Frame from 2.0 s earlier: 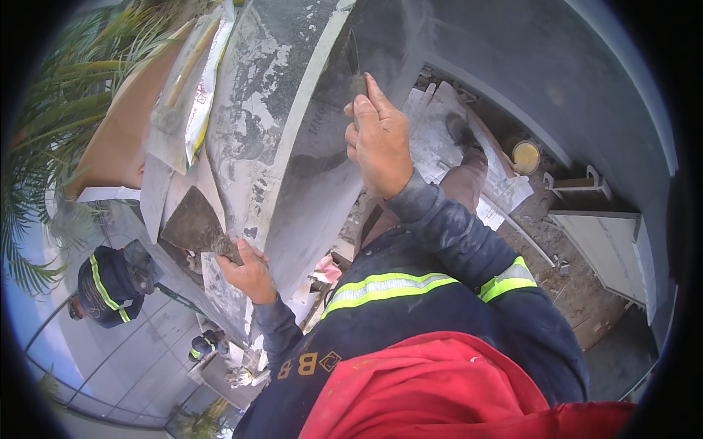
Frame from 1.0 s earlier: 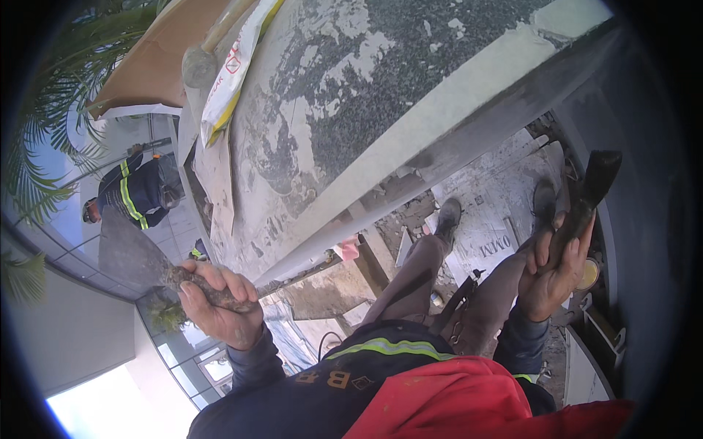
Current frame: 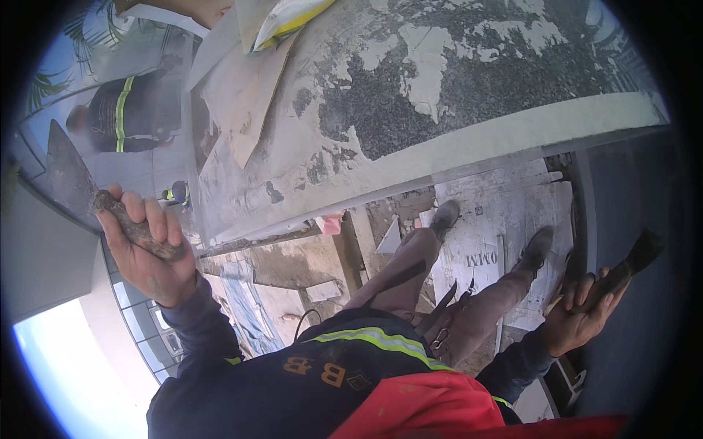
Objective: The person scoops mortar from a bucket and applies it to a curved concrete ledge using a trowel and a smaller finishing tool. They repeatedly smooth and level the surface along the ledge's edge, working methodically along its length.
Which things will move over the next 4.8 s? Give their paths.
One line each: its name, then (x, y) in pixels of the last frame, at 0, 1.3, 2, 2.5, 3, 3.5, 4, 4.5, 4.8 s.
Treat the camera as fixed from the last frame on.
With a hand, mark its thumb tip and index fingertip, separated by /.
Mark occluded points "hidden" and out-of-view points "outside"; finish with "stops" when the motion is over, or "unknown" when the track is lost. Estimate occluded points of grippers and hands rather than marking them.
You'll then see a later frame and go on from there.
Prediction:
wide-blade scraper trowel: (93, 198) (48, 294) (86, 281) (96, 265) (78, 266) (69, 265) (53, 244) (62, 243) (89, 243)
narrow putty knife: (617, 277) (558, 230) (546, 231) (553, 186) (593, 195) (632, 212) (636, 202) (605, 183) (495, 201)
left hand: (102, 220)/(117, 186) (62, 309)/(63, 282) (95, 291)/(103, 271) (105, 281)/(114, 258) (88, 284)/(99, 257) (80, 285)/(92, 255) (66, 271)/(81, 229) (75, 272)/(89, 235) (97, 269)/(113, 237)
right hand: (612, 294)/(623, 265) (554, 274)/(551, 197) (509, 285)/(539, 216) (528, 236)/(542, 176) (593, 242)/(576, 182) (629, 243)/(612, 186) (625, 240)/(618, 184) (584, 230)/(582, 182) (482, 254)/(504, 198)

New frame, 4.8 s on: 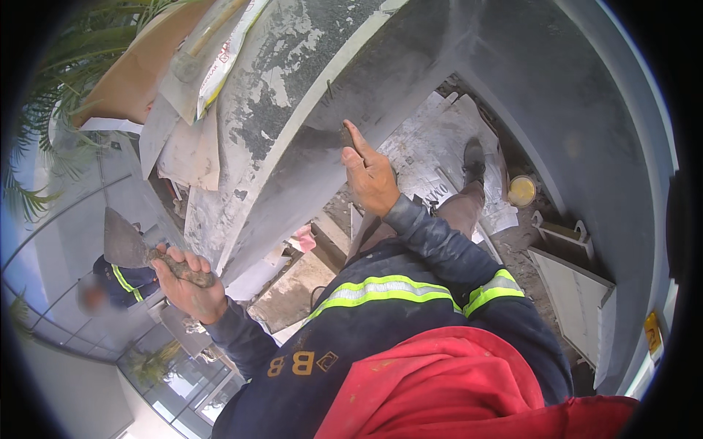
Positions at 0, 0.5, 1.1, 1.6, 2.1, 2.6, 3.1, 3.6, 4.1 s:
wide-blade scraper trowel: (144, 254) (220, 226) (286, 224) (254, 189) (260, 197) (291, 225) (347, 242) (347, 251) (336, 250)
narrow putty knife: (343, 126) (351, 151) (346, 152) (461, 64) (436, 30) (329, 69) (357, 69) (352, 61) (318, 76)
left hand: (153, 266)/(159, 246) (232, 246)/(243, 233) (282, 254)/(290, 236) (264, 226)/(256, 200) (272, 223)/(266, 214) (310, 246)/(297, 239) (360, 257)/(357, 258) (357, 263)/(357, 265) (345, 260)/(345, 262)
right hand: (349, 150)/(352, 123) (360, 174)/(355, 145) (391, 167)/(331, 148) (507, 123)/(437, 32) (476, 66)/(395, 3) (365, 74)/(299, 62) (370, 73)/(347, 61) (359, 65)/(346, 47) (317, 78)/(315, 63)

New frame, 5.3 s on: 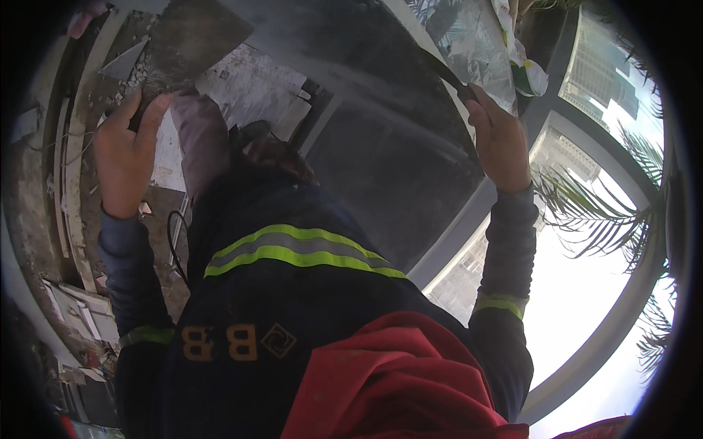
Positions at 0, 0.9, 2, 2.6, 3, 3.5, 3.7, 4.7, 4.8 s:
wide-blade scraper trowel: (170, 68) (223, 70) (346, 111) (422, 90) (361, 35) (404, 109) (395, 104) (334, 85) (323, 85)
narrow putty knife: (460, 88) (415, 111) (441, 168) (446, 197) (406, 92) (441, 155) (438, 173) (443, 157) (449, 150)
left hand: (166, 101)/(148, 107) (216, 109)/(180, 89) (339, 144)/(307, 135) (417, 94)/(374, 116) (348, 89)/(300, 77) (401, 179)/(335, 122) (387, 141)/(351, 96) (321, 122)/(284, 90) (309, 123)/(269, 94)
right hand: (473, 105)/(473, 89) (408, 118)/(409, 121) (439, 182)/(427, 173) (446, 218)/(424, 205) (392, 104)/(406, 103) (435, 157)/(436, 153) (431, 185)/(439, 174) (434, 170)/(451, 158) (440, 162)/(454, 149)

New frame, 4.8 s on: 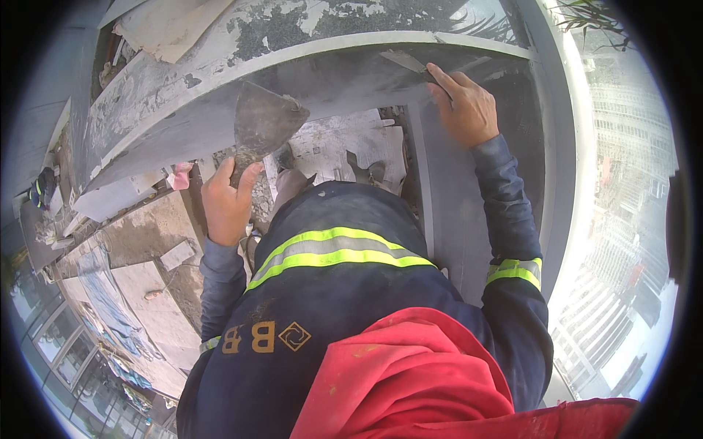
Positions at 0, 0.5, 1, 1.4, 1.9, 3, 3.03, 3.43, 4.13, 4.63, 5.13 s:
wide-blade scraper trowel: (255, 140) (251, 145) (256, 143) (263, 135) (270, 132) (276, 124) (275, 122) (274, 127) (264, 117) (268, 109) (322, 113)
narrow putty knife: (426, 72) (450, 59) (439, 71) (453, 59) (462, 63) (466, 64) (471, 62) (470, 69) (520, 73) (541, 75) (456, 84)
left hand: (258, 164)/(240, 166) (252, 168)/(234, 165) (258, 162)/(238, 163) (265, 157)/(244, 156) (270, 151)/(251, 150) (278, 146)/(256, 148) (276, 145)/(255, 146) (275, 145)/(256, 146) (271, 137)/(254, 140) (270, 130)/(254, 133) (311, 129)/(324, 145)
right hand: (432, 89)/(430, 67) (456, 74)/(458, 56) (442, 85)/(447, 70) (460, 72)/(462, 57) (473, 76)/(473, 61) (471, 78)/(472, 62) (478, 78)/(478, 63) (478, 86)/(480, 69) (516, 88)/(518, 73) (537, 89)/(540, 75) (472, 100)/(439, 105)

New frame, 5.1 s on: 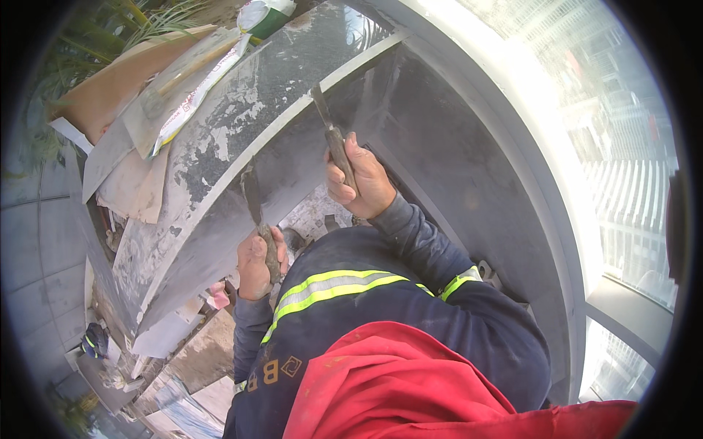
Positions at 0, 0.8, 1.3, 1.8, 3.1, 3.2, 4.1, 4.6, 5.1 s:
wide-blade scraper trowel: (259, 219) (214, 167) (186, 129) hidden (279, 93) (286, 94) (283, 144) (279, 58) (301, 51)
narrow putty knife: (332, 132) (402, 154) (397, 184) hidden (350, 138) (357, 137) (434, 48) (430, 78) (491, 108)
left hand: (254, 237)/(278, 238) (206, 177)/(234, 180) (184, 144)/(207, 129) (144, 152)/(153, 151) (263, 118)/(271, 116) (270, 120)/(279, 120) (270, 167)/(266, 152) (280, 68)/(270, 63) (390, 33)/(388, 30)
right hand: (354, 133)/(331, 158) (386, 183)/(399, 177) (388, 194)/(392, 194) (406, 213)/(406, 213) (359, 157)/(346, 156) (365, 157)/(350, 153) (436, 53)/(443, 44) (438, 108)/(404, 76) (489, 133)/(465, 108)

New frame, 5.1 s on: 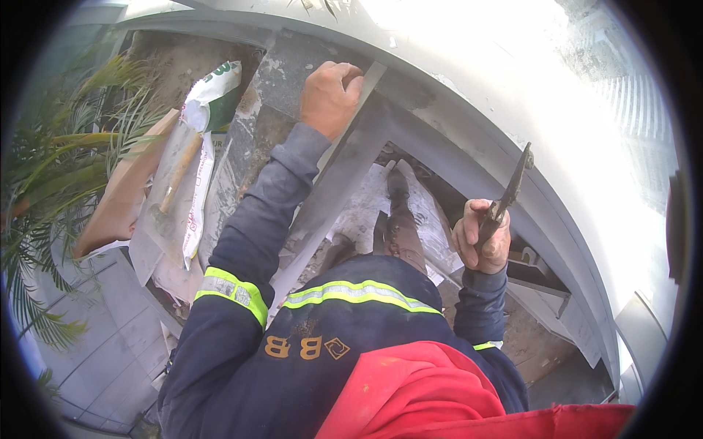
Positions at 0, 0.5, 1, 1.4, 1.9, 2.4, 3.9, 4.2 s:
narrow putty knife: (504, 201) (514, 185) (496, 176) (505, 187) (518, 188) (519, 193) (535, 203) (532, 199)
left hand: (360, 78)/(356, 71) (380, 67)/(370, 63) (374, 69)/(366, 68) (376, 66)/(367, 66) (371, 68)/(359, 66) (375, 63)/(360, 65) (354, 61)/(341, 57) (366, 64)/(353, 60)
right hand: (493, 252)/(470, 199) (507, 230)/(485, 185) (493, 221)/(469, 176) (501, 229)/(480, 182) (511, 227)/(491, 184) (512, 232)/(495, 191) (524, 238)/(512, 196) (521, 236)/(510, 195)

